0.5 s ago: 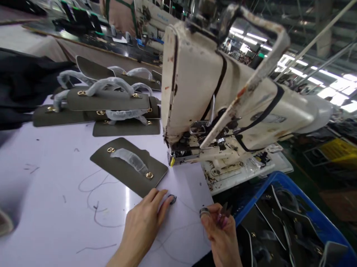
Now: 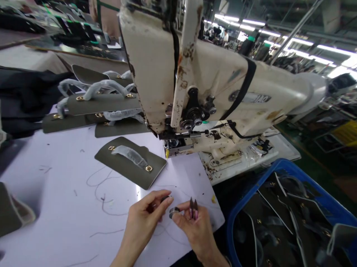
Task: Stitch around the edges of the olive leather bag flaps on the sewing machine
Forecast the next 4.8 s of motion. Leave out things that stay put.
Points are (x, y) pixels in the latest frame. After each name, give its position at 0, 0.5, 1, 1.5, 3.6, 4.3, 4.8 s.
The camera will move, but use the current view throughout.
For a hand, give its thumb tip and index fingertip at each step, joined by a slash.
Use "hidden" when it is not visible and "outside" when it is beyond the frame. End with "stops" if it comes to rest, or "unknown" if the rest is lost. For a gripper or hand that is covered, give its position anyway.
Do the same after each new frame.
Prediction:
olive leather bag flap with wrapped handle: (131, 161) (131, 161) (131, 161) (131, 161) (131, 161) (123, 164) (121, 165)
pink thread snips: (194, 208) (192, 207) (202, 197) (192, 182) (186, 176) stops
round metal bobbin case: (166, 199) (162, 211) (164, 214) (154, 209) (169, 145) hidden hidden
small thread bobbin: (174, 213) (160, 212) (162, 215) (151, 211) hidden hidden hidden
left hand: (171, 198)/(169, 195) (158, 216)/(161, 205) (161, 215)/(166, 208) (151, 210)/(155, 203) (152, 187)/(154, 173) (157, 161)/(159, 161) (154, 167)/(155, 166)
right hand: (173, 215)/(176, 215) (165, 218)/(173, 221) (172, 202)/(179, 205) (180, 185)/(184, 180) (171, 153)/(165, 146) (267, 137)/(269, 131) (188, 176)/(186, 176)

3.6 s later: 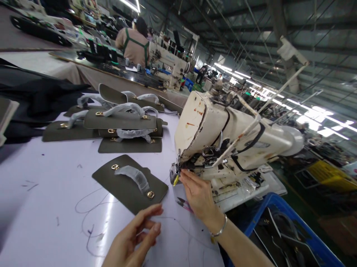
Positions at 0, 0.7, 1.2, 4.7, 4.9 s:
olive leather bag flap with wrapped handle: (131, 183) (124, 187) (122, 187) (124, 195) (123, 196)
left hand: (162, 218)/(161, 201) (168, 188)/(166, 187) (163, 194)/(162, 193) (173, 191)/(170, 195) (173, 193)/(170, 195)
right hand: (183, 180)/(177, 172) (270, 175)/(272, 170) (190, 206)/(189, 206) unknown

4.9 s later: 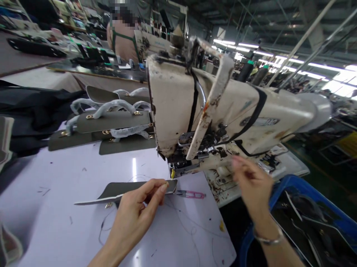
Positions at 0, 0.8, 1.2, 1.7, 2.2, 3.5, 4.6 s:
olive leather bag flap with wrapped handle: (124, 193) (114, 188) (114, 189) (126, 193) (125, 202) (141, 182) (144, 186)
left hand: (166, 188)/(166, 190) (164, 183)/(162, 185) (165, 183)/(163, 189) (146, 181)/(142, 166) (135, 236)/(147, 226) (143, 204)/(147, 201) (140, 206)/(140, 198)
right hand: (241, 161)/(239, 156) (164, 201)/(159, 206) (205, 173)/(197, 156) (149, 202)/(151, 201) (140, 213)/(153, 206) (155, 199)/(154, 205) (156, 205)/(155, 210)

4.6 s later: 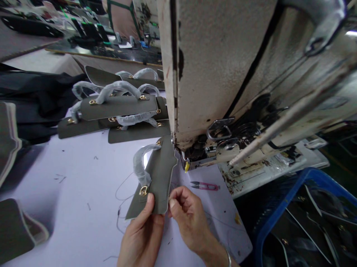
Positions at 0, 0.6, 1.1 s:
right hand: (171, 199)/(170, 204) (178, 195)/(174, 198) (166, 202)/(168, 185)

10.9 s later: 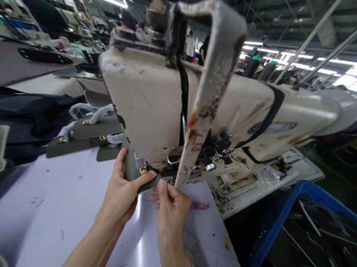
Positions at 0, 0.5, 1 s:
olive leather bag flap with wrapped handle: (136, 165) (138, 170) (133, 172)

